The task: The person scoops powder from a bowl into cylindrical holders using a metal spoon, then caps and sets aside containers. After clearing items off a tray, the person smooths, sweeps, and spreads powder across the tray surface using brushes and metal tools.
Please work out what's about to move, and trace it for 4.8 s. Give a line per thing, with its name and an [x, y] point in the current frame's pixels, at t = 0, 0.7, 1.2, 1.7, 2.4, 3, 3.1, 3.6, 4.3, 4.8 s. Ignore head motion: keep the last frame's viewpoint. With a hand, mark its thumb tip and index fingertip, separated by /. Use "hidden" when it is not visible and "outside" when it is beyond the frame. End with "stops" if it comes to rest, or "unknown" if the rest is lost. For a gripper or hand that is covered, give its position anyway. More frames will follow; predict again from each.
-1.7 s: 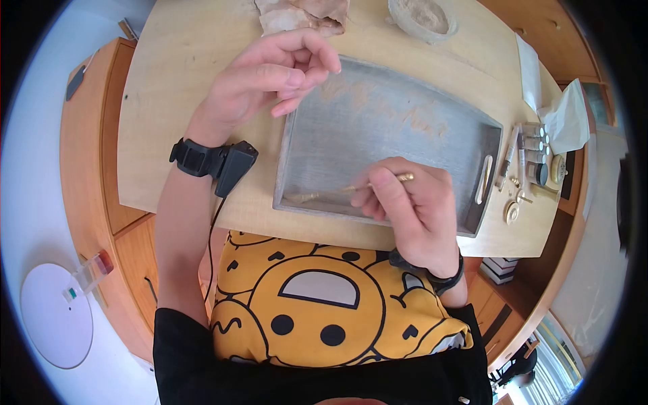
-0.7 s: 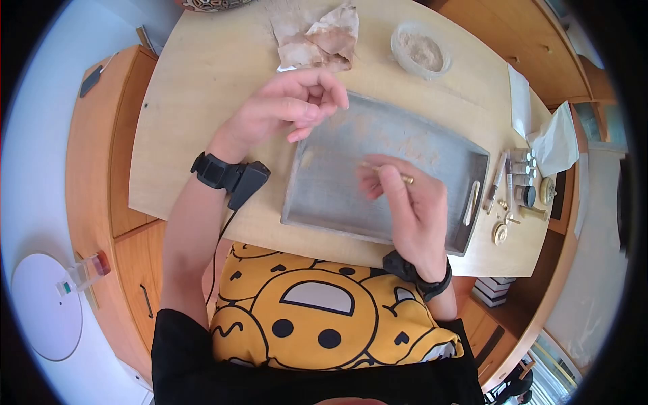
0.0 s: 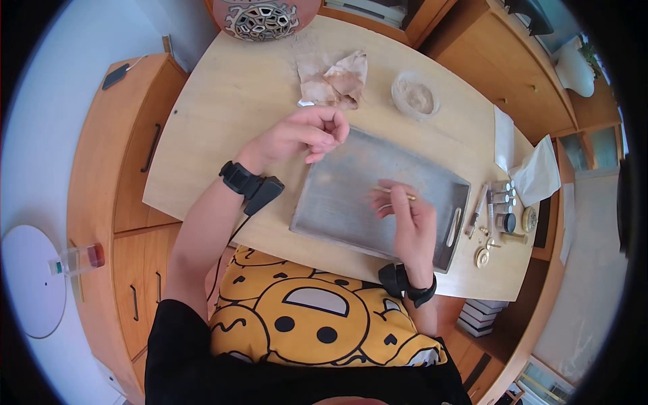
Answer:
brass-handled brush: [377, 188] [383, 198] [364, 234] [394, 222] [409, 213] [372, 220] [365, 212] [366, 217] [363, 211] [377, 175]
right hand: [398, 186]/[379, 188] [404, 198]/[387, 202] [394, 227]/[379, 234] [425, 216]/[406, 223] [441, 205]/[421, 214] [397, 211]/[381, 219] [388, 203]/[376, 211] [391, 206]/[378, 212] [380, 206]/[370, 214] [385, 187]/[374, 192]

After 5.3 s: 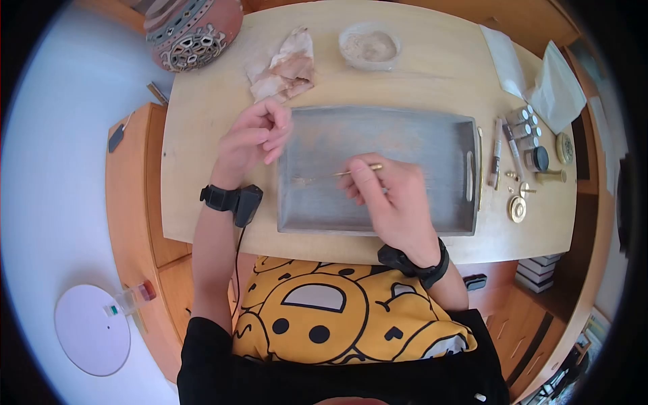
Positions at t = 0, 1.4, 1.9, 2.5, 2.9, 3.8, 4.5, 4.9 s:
brass-handled brush: [338, 174] [387, 137] [390, 170] [413, 165] [418, 161] [462, 162] [419, 165] [413, 162]
right hand: [357, 161]/[350, 169] [405, 141]/[391, 150] [408, 155]/[394, 160] [442, 149]/[425, 158] [438, 152]/[424, 160] [495, 165]/[474, 164] [415, 195]/[423, 181] [411, 190]/[416, 176]

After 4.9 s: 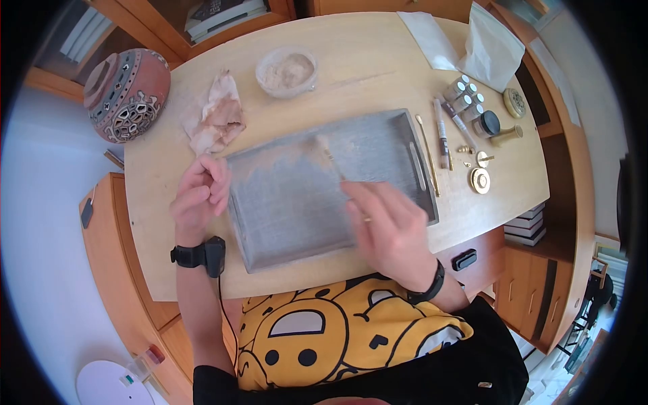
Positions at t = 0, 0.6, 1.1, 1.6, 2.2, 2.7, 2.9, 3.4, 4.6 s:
brass-handled brush: [342, 178] [365, 168] [375, 167] [374, 176] [328, 178] [356, 168] [394, 159] [325, 178] [322, 183]
right hand: [349, 205]/[348, 191] [361, 196]/[363, 177] [381, 192]/[382, 175] [376, 198]/[379, 180] [347, 193]/[346, 177] [362, 194]/[362, 178] [386, 171]/[391, 153] [329, 207]/[327, 193] [330, 208]/[323, 190]

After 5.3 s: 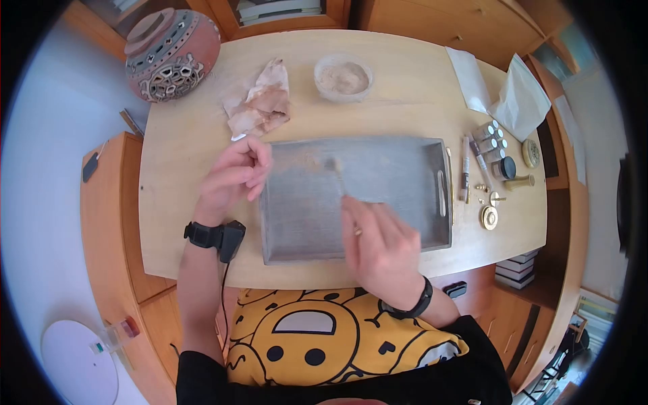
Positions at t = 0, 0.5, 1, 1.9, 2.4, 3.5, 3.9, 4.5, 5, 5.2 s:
brass-handled brush: [345, 194] [332, 185] [307, 194] [325, 178] [305, 183] [331, 199] [324, 196] [283, 196] [285, 198] [289, 196]
right hand: [348, 221]/[354, 206] [331, 209]/[332, 194] [316, 218]/[311, 203] [325, 208]/[331, 193] [315, 211]/[317, 195] [333, 231]/[333, 214] [322, 226]/[323, 209] [290, 226]/[287, 209] [295, 232]/[290, 212] [300, 228]/[294, 208]

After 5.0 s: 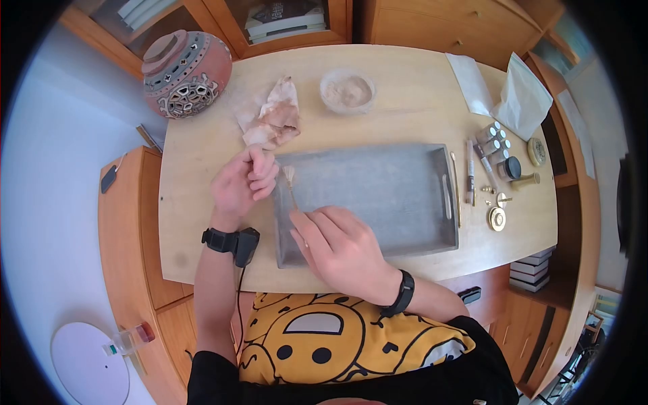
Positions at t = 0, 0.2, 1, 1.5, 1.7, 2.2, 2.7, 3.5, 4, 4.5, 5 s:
brass-handled brush: [296, 206] [299, 203] [315, 205] [299, 204] [314, 202] [318, 204] [397, 219] [431, 231] stops
thin brass spatula: hidden hidden hidden hidden hidden hidden hidden [491, 193] [491, 193] [462, 182] [457, 186]
right hand: [304, 235]/[299, 215] [308, 231]/[301, 212] [320, 229]/[320, 214] [310, 226]/[305, 216] [323, 225]/[321, 209] [331, 227]/[330, 212] [417, 237]/[418, 224] [476, 226]/[479, 228] [462, 210]/[462, 209] [462, 196]/[469, 201] [474, 197]/[476, 200]

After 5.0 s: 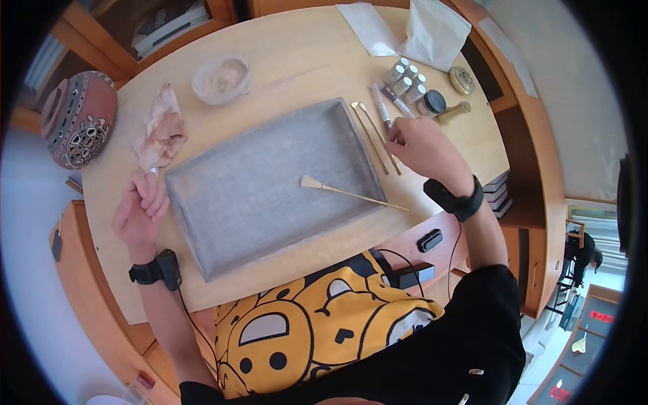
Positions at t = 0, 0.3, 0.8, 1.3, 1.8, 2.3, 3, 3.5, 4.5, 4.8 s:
thin brass spatula: [370, 138] [371, 137] [370, 137] [369, 134] [368, 133] [368, 139] [353, 102] [243, 78] [222, 175] [215, 174]
left hand: [125, 198]/[139, 197] [124, 197]/[139, 195] [125, 195]/[139, 195] [123, 196]/[139, 196] [123, 200]/[140, 196] [125, 200]/[142, 194] [132, 198]/[147, 191] [135, 197]/[148, 190] [137, 195]/[148, 193] [138, 191]/[149, 192]
right hand: [392, 145]/[397, 147] [388, 154]/[392, 146] [393, 160]/[398, 149] [389, 158]/[394, 149] [384, 158]/[389, 152] [385, 158]/[384, 143] [377, 115]/[372, 128] [248, 81]/[262, 78] [230, 175]/[241, 167] [218, 176]/[231, 168]

